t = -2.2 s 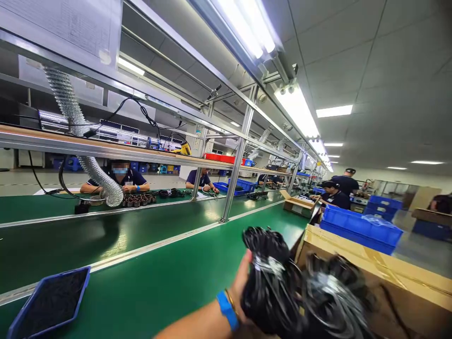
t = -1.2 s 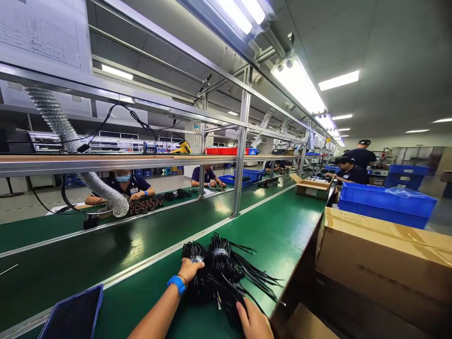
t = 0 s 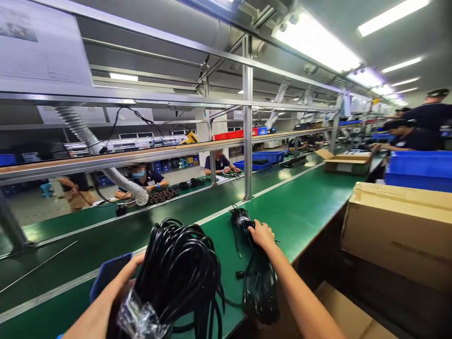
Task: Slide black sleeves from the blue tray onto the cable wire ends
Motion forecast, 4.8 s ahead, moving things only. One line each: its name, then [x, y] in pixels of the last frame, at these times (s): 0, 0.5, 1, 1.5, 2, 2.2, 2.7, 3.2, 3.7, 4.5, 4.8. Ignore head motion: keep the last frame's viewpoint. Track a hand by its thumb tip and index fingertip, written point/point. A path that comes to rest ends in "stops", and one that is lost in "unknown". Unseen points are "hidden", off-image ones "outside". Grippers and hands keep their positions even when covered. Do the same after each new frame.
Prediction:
bundle of black cables: [169, 287] [72, 294] outside outside outside outside outside outside outside outside outside
bundle of black cables: [251, 247] [247, 230] stops
blue tray of black sleeves: [112, 274] [112, 274] [112, 274] [112, 274] [112, 274] [112, 274] [147, 271] [165, 258] [169, 260] [165, 276] [158, 285]
black cable ends with stripped wires: hidden hidden hidden hidden hidden hidden hidden hidden [136, 303] [116, 274] [126, 272]

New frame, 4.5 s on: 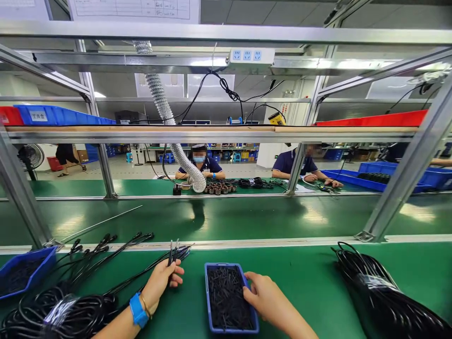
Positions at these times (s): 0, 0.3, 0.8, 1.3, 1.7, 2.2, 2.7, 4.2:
blue tray of black sleeves: [230, 298] [220, 306] [217, 292] [217, 292] [220, 306] [216, 303] stops
black cable ends with stripped wires: [172, 259] [188, 274] [211, 287] [199, 305] [192, 277] [202, 270] [200, 282] [203, 284]
left hand: [181, 257]/[181, 262] [196, 280]/[199, 288] [221, 300]/[216, 301] [206, 322]/[207, 331] [202, 281]/[201, 280] [212, 273]/[212, 280] [215, 290]/[212, 297] [213, 291]/[213, 300]
right hand: [247, 288]/[240, 286] [237, 292]/[230, 288] [222, 286]/[222, 281] [204, 329]/[202, 288] [237, 282]/[233, 278] [225, 300]/[216, 297] [227, 284]/[222, 289] [238, 269]/[238, 274]

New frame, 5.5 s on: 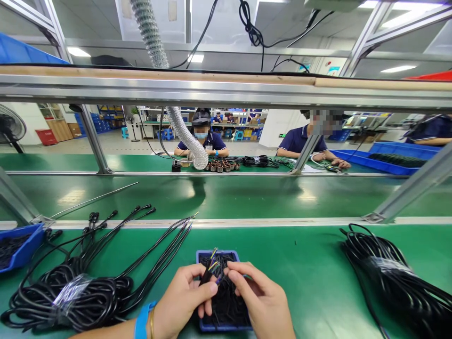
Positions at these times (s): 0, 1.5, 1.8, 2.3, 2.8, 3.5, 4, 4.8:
black cable ends with stripped wires: [208, 272] [207, 272] [208, 274] [204, 274] [210, 274] [217, 268] [222, 263] [210, 270]
left hand: [222, 284]/[217, 287] [220, 280]/[217, 283] [222, 286]/[218, 288] [224, 289]/[218, 292] [226, 303]/[213, 293] unknown
right hand: [230, 275]/[225, 269] [226, 270]/[221, 272] [228, 270]/[222, 272] [223, 276]/[219, 285] [216, 295]/[215, 295] [219, 265]/[225, 264] [229, 271]/[230, 271] [226, 272]/[221, 277]

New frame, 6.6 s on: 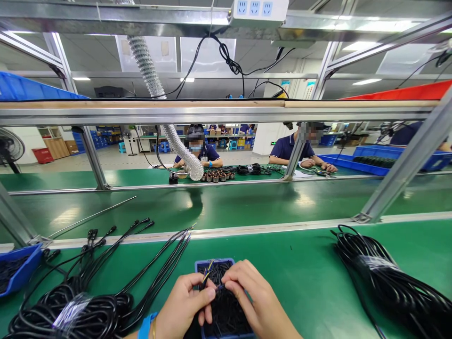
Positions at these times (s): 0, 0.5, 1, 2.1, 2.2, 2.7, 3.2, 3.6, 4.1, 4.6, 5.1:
small black sleeve: hidden hidden hidden hidden hidden hidden hidden hidden hidden [220, 277] [235, 273]
left hand: [219, 287]/[216, 293] [218, 283]/[216, 292] [219, 283]/[217, 292] [217, 293]/[209, 296] [218, 297]/[210, 303] unknown
right hand: [230, 281]/[223, 286] [226, 283]/[215, 280] [234, 278]/[220, 276] [221, 295]/[216, 296] [216, 299]/[211, 296] [216, 300]/[215, 299] [220, 303]/[218, 286] [218, 279]/[216, 281] [221, 270]/[216, 276] [229, 281]/[222, 282] [238, 265]/[234, 269]

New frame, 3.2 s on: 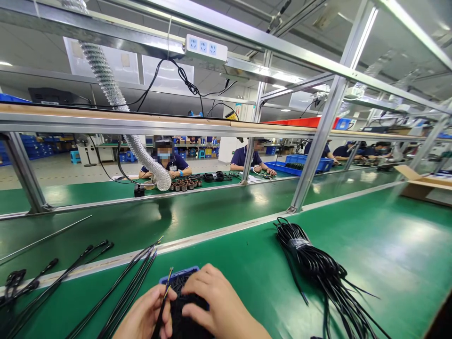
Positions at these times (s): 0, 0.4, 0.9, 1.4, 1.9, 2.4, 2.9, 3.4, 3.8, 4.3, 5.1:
black cable ends with stripped wires: [163, 299] [165, 290] [165, 291] [165, 293] [164, 294] [165, 294] [166, 297] [167, 298] [168, 299] [167, 295] [163, 296]
small black sleeve: hidden hidden hidden [181, 291] [196, 282] [187, 289] [180, 297] [181, 297] [176, 300] [178, 296] hidden
left hand: [162, 288]/[172, 302] [175, 294]/[174, 301] [173, 296]/[169, 304] [173, 299]/[170, 309] [173, 299]/[170, 307] [174, 300]/[171, 308] [175, 306]/[173, 310] [175, 305]/[173, 311] [178, 303]/[173, 313] [176, 300]/[174, 313] [172, 297]/[175, 300]
right hand: [182, 319]/[180, 301] [183, 294]/[181, 297] [184, 283]/[180, 291] [190, 293]/[183, 296] [198, 274]/[196, 279] [189, 283]/[191, 283] [185, 291]/[182, 291] [186, 289]/[183, 290] [183, 300]/[179, 303] [182, 290]/[182, 291] [183, 293]/[180, 285]

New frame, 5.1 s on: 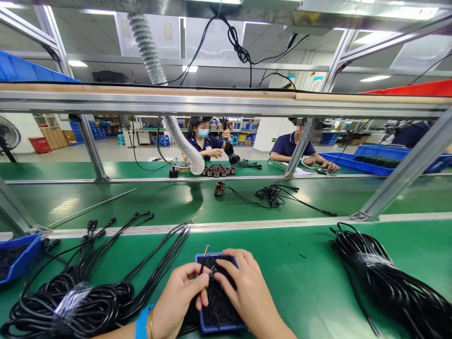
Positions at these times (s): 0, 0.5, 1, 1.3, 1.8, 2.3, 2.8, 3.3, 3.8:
black cable ends with stripped wires: [202, 269] [205, 270] [207, 272] [206, 271] [206, 270] [213, 277] [214, 267] [218, 271] [214, 267]
small black sleeve: hidden [219, 269] [218, 276] [218, 278] [217, 280] hidden hidden hidden hidden
left hand: [213, 273]/[212, 276] [215, 276]/[213, 281] [216, 279]/[214, 286] [215, 281]/[214, 287] [212, 281]/[210, 277] [219, 288]/[215, 286] [218, 264]/[217, 263] [223, 272]/[221, 275] [219, 267]/[216, 270]
right hand: [220, 272]/[217, 264] [225, 264]/[220, 269] [223, 269]/[217, 272] [223, 269]/[217, 273] [223, 282]/[214, 282] [227, 305]/[226, 300] [223, 267]/[219, 272] [222, 273]/[218, 284] [225, 267]/[224, 265]

